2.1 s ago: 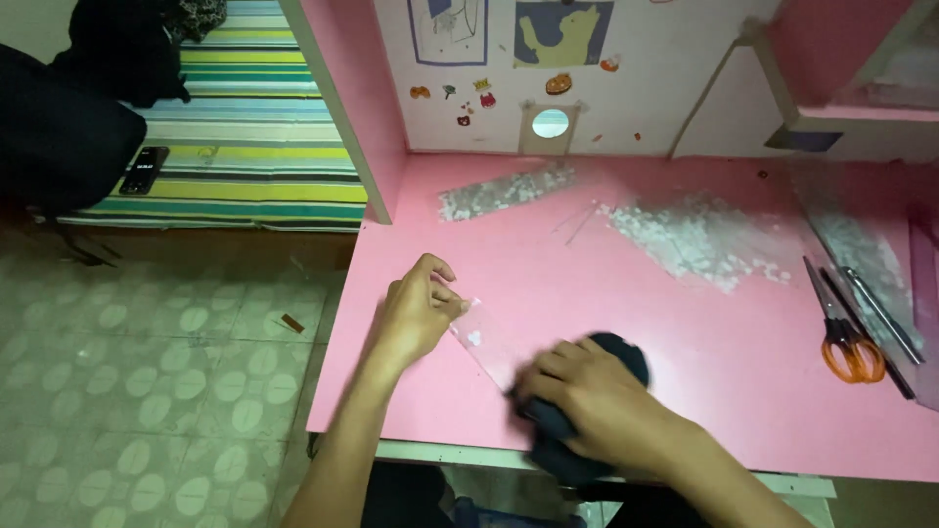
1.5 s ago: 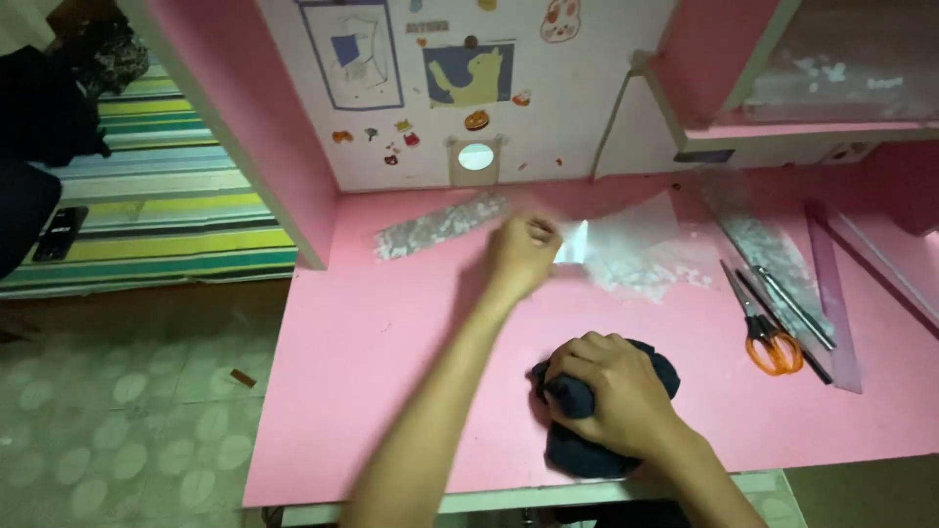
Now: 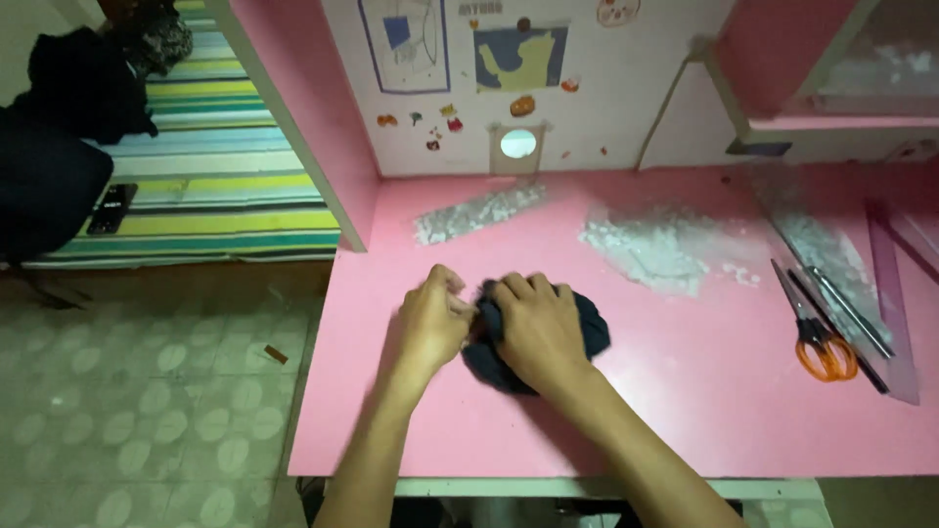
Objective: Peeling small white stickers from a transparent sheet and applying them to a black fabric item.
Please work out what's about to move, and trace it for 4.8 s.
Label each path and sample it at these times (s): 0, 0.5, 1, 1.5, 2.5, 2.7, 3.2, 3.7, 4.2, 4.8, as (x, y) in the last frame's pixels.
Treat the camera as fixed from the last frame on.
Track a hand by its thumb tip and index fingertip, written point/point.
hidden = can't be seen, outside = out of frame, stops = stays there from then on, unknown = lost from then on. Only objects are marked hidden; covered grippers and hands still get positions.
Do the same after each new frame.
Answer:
black cloth: (531, 337) (542, 345) (611, 367) (610, 365) (506, 333) (499, 327) (500, 333) (582, 346) (534, 336) (579, 354)
clear sheet with white dots: hidden (458, 299) (466, 298) (476, 297) (451, 280) (450, 282) (447, 284) (477, 321) (476, 336) (649, 237)
left hand: (463, 308)/(459, 286) (480, 318)/(475, 308) (458, 332)/(452, 310) (497, 335)/(475, 289) (434, 285)/(439, 279) (433, 285)/(439, 283) (433, 284)/(436, 281) (450, 331)/(456, 319) (456, 351)/(469, 353) (623, 239)/(617, 230)
right hand: (513, 328)/(499, 304) (519, 336)/(510, 310) (572, 349)/(566, 332) (569, 348)/(565, 330) (469, 326)/(461, 309) (462, 323)/(451, 308) (463, 334)/(453, 318) (549, 315)/(542, 307) (501, 327)/(491, 304) (526, 352)/(535, 331)

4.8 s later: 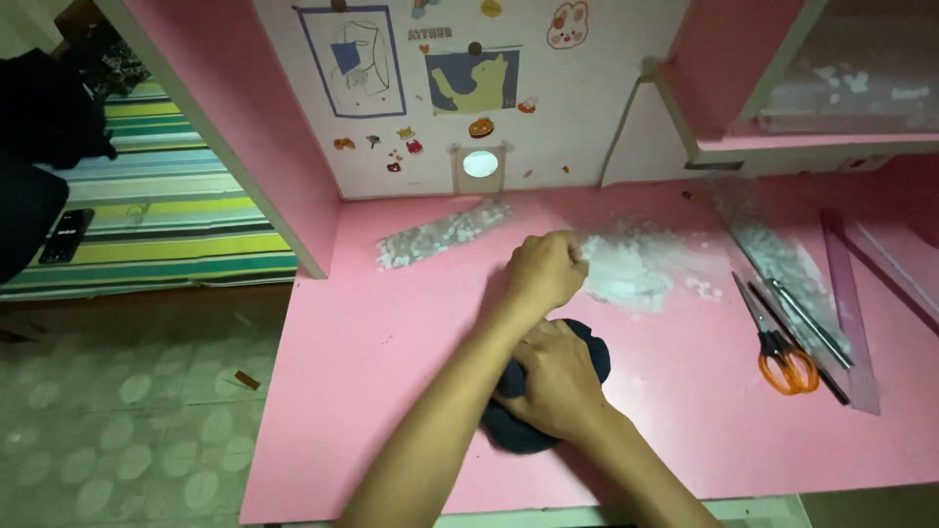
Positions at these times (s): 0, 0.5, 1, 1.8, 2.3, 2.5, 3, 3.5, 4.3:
black cloth: (543, 384) (536, 377) (535, 376) (613, 351) (461, 364) (527, 412) (464, 378) (591, 402) (386, 441)
clear sheet with white dots: hidden (450, 228) (386, 193) (458, 363) (457, 366) (457, 367) (449, 380) (441, 394) (362, 341)
left hand: (583, 263)/(578, 254) (443, 242)/(435, 229) (378, 204)/(392, 208) (441, 339)/(438, 317) (422, 344)/(436, 337) (436, 339)/(442, 332) (425, 343)/(438, 331) (414, 404)/(378, 400) (325, 319)/(307, 284)
right hand: (489, 384)/(499, 362) (482, 371)/(487, 354) (486, 357)/(488, 343) (593, 361)/(604, 316) (465, 387)/(458, 333) (528, 427)/(515, 379) (475, 410)/(458, 361) (592, 427)/(586, 370) (402, 475)/(380, 420)

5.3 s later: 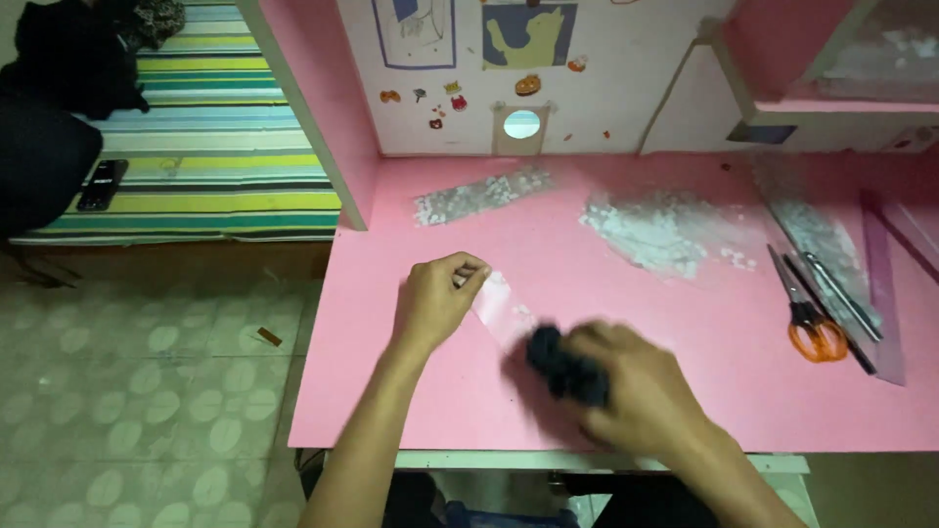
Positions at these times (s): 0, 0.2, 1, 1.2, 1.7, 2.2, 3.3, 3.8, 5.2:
black cloth: (566, 367) (490, 293) (456, 299) (506, 305) (640, 307) (505, 305) (561, 300) (477, 299) (598, 344)
clear sheet with white dots: (503, 309) (503, 315) (500, 337) (470, 328) (522, 322) (503, 352) (499, 300) hidden hidden
left hand: (487, 275)/(487, 278) (472, 280)/(485, 267) (443, 321)/(444, 302) (453, 317)/(441, 298) (489, 367)/(504, 359) (494, 371)/(494, 368) (470, 297)/(475, 290) (443, 295)/(459, 286) (478, 196)/(475, 187)
right hand: (566, 402)/(554, 359) (506, 335)/(497, 279) (465, 332)/(463, 281) (514, 340)/(501, 299) (619, 319)/(642, 278) (491, 327)/(492, 295) (545, 317)/(552, 269) (487, 326)/(480, 291) (586, 368)/(589, 330)

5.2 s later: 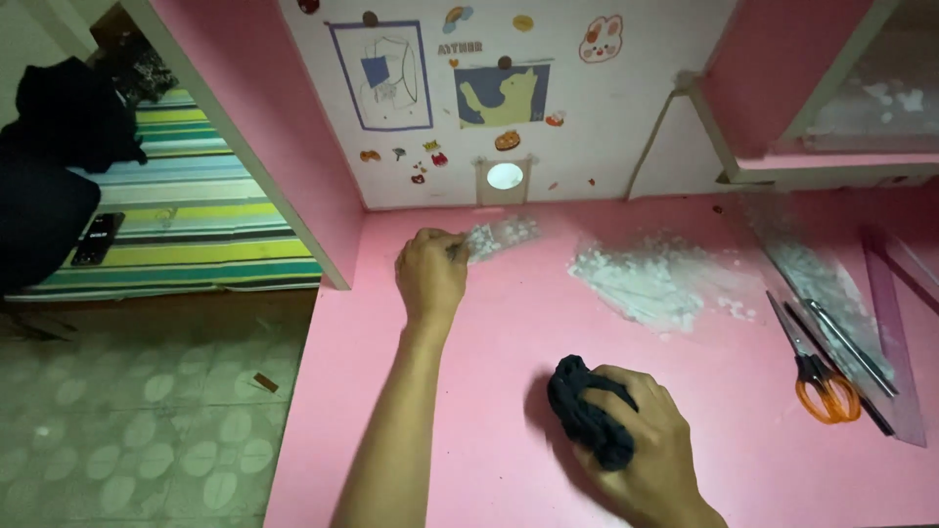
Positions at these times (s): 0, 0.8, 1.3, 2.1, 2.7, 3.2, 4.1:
black cloth: (591, 411) (590, 407) (590, 407) (590, 407) (590, 407) (590, 407) (502, 337)
clear sheet with white dots: (472, 243) (472, 265) (519, 296) (515, 297) (508, 289) (388, 218) hidden
clear sheet with white dots: (472, 243) (472, 265) (521, 295) (522, 291) (531, 278) (547, 225) (448, 249)
left hand: (464, 245)/(462, 236) (443, 222)/(483, 221) (516, 257)/(536, 263) (527, 263)/(516, 255) (509, 250)/(504, 247) (363, 220)/(366, 220) (463, 327)/(473, 332)
right hand: (579, 436)/(581, 396) (586, 381)/(585, 311) (526, 283)/(544, 255) (540, 266)/(539, 275) (538, 263)/(539, 266) (560, 237)/(562, 240) (497, 342)/(503, 305)

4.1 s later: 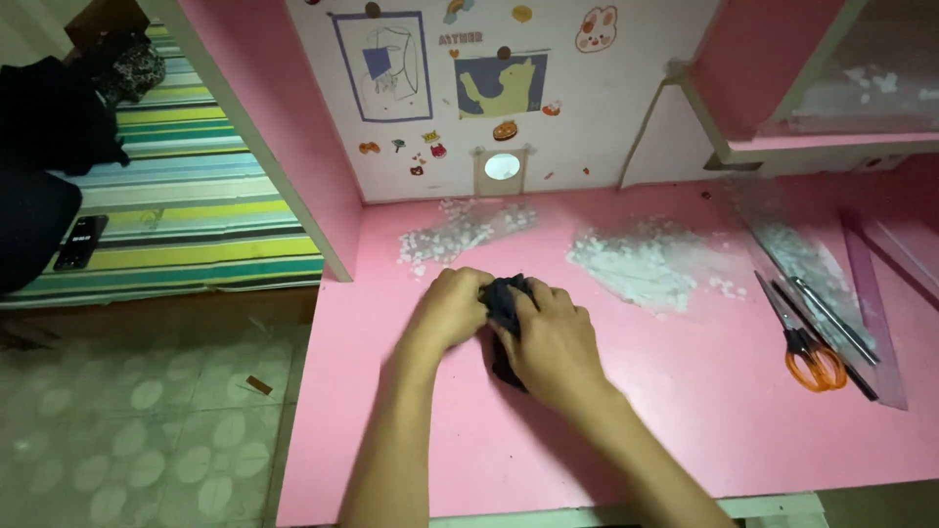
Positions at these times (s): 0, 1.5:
black cloth: (508, 323) (607, 402)
left hand: (468, 314)/(479, 319) (512, 283)/(512, 264)
right hand: (504, 327)/(507, 291) (611, 407)/(578, 386)

